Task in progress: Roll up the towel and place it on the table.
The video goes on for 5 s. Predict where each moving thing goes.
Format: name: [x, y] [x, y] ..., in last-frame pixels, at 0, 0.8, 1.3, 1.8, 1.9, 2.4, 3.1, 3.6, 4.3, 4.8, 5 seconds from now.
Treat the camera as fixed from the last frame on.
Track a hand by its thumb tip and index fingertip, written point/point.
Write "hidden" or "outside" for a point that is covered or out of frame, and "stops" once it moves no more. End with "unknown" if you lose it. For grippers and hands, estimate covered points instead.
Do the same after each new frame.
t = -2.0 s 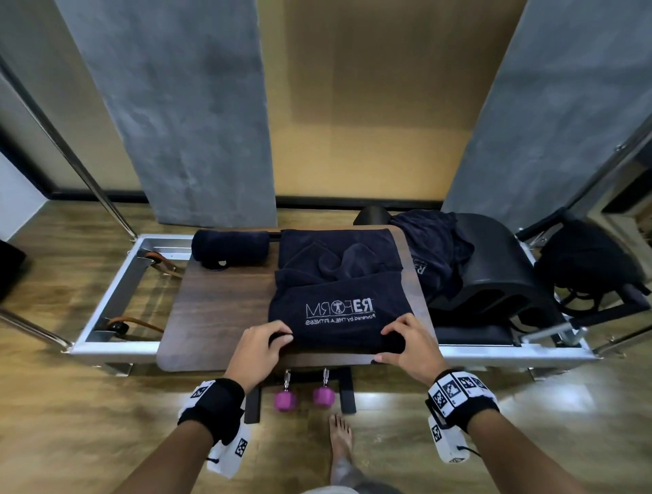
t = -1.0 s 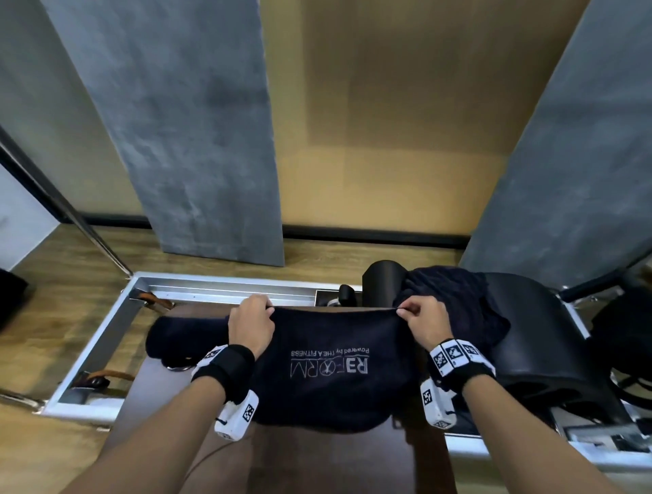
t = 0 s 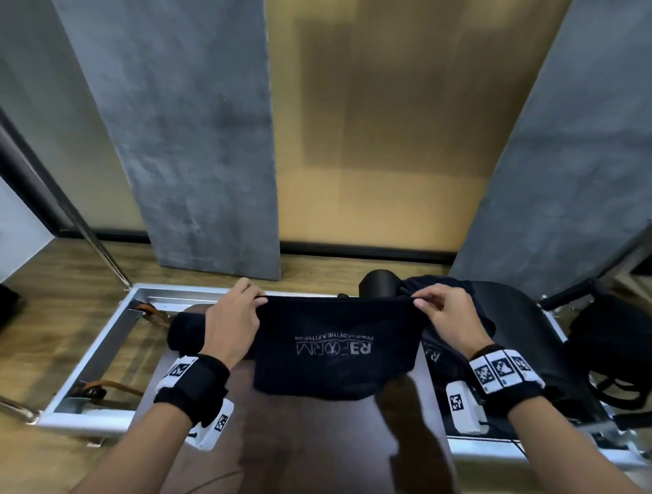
dark navy towel with white logo: [338, 344] [338, 432] [325, 352] [318, 431] [320, 429] [332, 422] [335, 421] [329, 419] [317, 438] [312, 463] [325, 434]
left hand: [259, 296]/[259, 301] [197, 319]/[202, 332] [205, 319]/[208, 321] [234, 477]/outside [239, 471]/outside [333, 413]/[325, 373] [340, 429]/[343, 356] [332, 432]/[324, 403] outside [218, 437]/[211, 440] [209, 369]/[208, 374]
right hand: [418, 301]/[415, 298] [475, 325]/[477, 343] [463, 323]/[460, 331] [413, 482]/outside [414, 474]/[416, 493] [392, 366]/[385, 363] [399, 322]/[401, 331] [373, 408]/[374, 406] outside [441, 441]/[442, 452] [484, 379]/[478, 401]

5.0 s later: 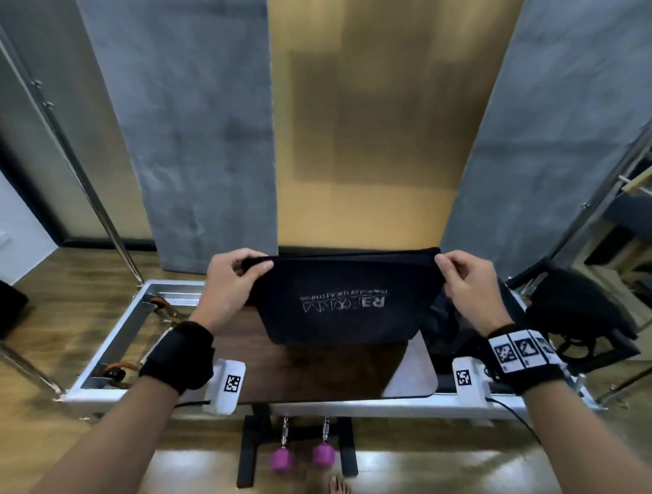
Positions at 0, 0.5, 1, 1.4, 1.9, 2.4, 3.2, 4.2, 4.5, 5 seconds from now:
dark navy towel with white logo: [344, 296] [344, 290] [343, 276] [343, 290] [344, 246] [344, 343] [342, 348] [350, 337] [349, 335] [349, 341]
left hand: [269, 263]/[270, 262] [268, 221]/[262, 225] [263, 236]/[262, 235] [258, 221]/[256, 227] [264, 229]/[264, 234] [291, 365]/[283, 384] [299, 290]/[295, 290] [328, 318]/[321, 326] [338, 399]/[321, 378] [303, 385]/[309, 379]
right hand: [438, 255]/[435, 271] [429, 252]/[429, 243] [433, 246]/[429, 235] [434, 234]/[435, 237] [435, 234]/[427, 239] [413, 365]/[413, 380] [363, 306]/[360, 310] [379, 320]/[377, 316] [373, 374]/[376, 360] [407, 406]/[391, 387]

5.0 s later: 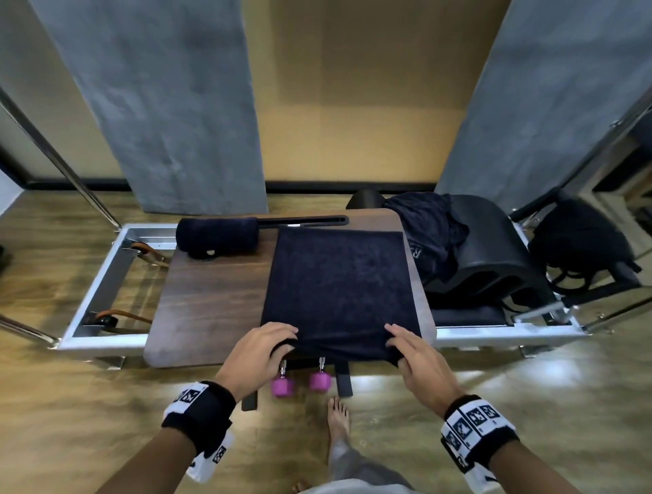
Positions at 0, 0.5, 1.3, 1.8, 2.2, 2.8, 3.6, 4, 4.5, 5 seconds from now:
dark navy towel with white logo: [340, 293] [336, 282] [336, 266] [338, 264] [342, 254] [341, 278] [338, 283] [339, 280] [339, 278] [335, 274]
left hand: [290, 343]/[296, 335] [292, 283]/[291, 288] [288, 247]/[286, 248] [285, 237]/[284, 236] [304, 227]/[301, 218] [326, 284]/[324, 268] [315, 337]/[315, 334] [314, 316]/[311, 322] [324, 323]/[323, 317] [319, 302]/[307, 298]
right hand: [403, 359]/[386, 340] [392, 316]/[379, 299] [395, 303]/[368, 254] [392, 247]/[387, 247] [397, 234]/[392, 229] [362, 321]/[351, 318] [350, 339]/[345, 323] [360, 347]/[350, 327] [364, 318]/[360, 312] [356, 330]/[354, 319]

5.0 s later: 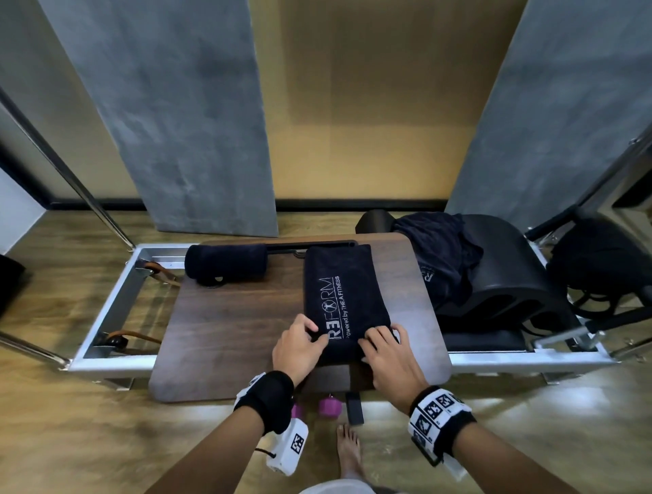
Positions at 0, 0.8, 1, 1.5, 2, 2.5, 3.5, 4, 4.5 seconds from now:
dark navy towel with white logo: [343, 304] [341, 295] [343, 297] [340, 295] [342, 289] [341, 281] [244, 305] [234, 293] [230, 291]
left hand: [327, 333]/[315, 329] [333, 318]/[329, 313] [338, 326]/[329, 307] [326, 291]/[320, 299] [327, 276]/[314, 275] [327, 258]/[308, 261] [216, 270]/[203, 290] [215, 293]/[194, 285] [202, 302]/[188, 289]
right hand: [365, 364]/[364, 351] [362, 332]/[356, 320] [367, 319]/[352, 302] [358, 307]/[350, 287] [358, 292]/[357, 272] [358, 258]/[369, 272] [252, 289]/[268, 279] [242, 284]/[267, 275] [244, 286]/[264, 278]

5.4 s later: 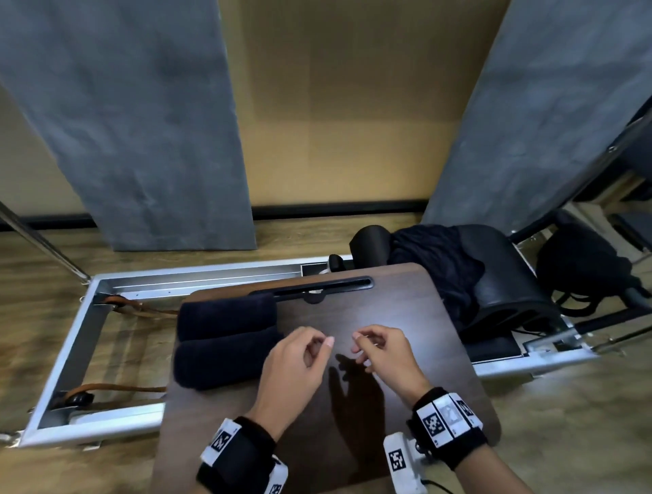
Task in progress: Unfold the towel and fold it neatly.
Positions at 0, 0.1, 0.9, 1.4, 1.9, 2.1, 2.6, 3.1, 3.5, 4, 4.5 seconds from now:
dark navy towel with white logo: [438, 267] [438, 267] [440, 265] [486, 255] [601, 333] [632, 437] outside outside outside outside [404, 457]
left hand: [340, 339]/[336, 348] [387, 330]/[381, 336] [484, 283]/[479, 284] [492, 263]/[487, 253] outside outside outside outside outside outside [299, 442]/[279, 430]
right hand: [362, 334]/[358, 336] [393, 322]/[388, 327] [475, 295]/[473, 287] [545, 223]/[543, 234] outside outside outside outside outside outside [606, 353]/[607, 357]

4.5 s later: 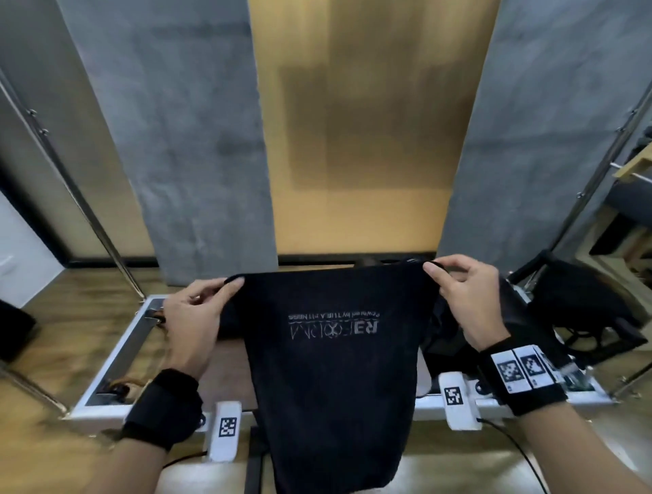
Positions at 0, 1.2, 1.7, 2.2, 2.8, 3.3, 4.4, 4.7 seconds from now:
dark navy towel with white logo: [334, 372] [339, 334] [339, 342] [339, 348] [336, 336] [337, 337] [337, 320] [339, 305]
left hand: [242, 283]/[234, 281] [298, 284]/[299, 281] [278, 384]/[272, 380] [283, 359]/[283, 363] [303, 318]/[289, 308] [276, 340]/[274, 337] [285, 337]/[285, 343] [283, 292]/[284, 289]
right hand: [427, 263]/[431, 268] [381, 277]/[379, 273] [400, 379]/[409, 375] [397, 348]/[401, 353] [371, 305]/[373, 302] [395, 332]/[399, 330] [402, 336]/[399, 330] [401, 284]/[399, 279]

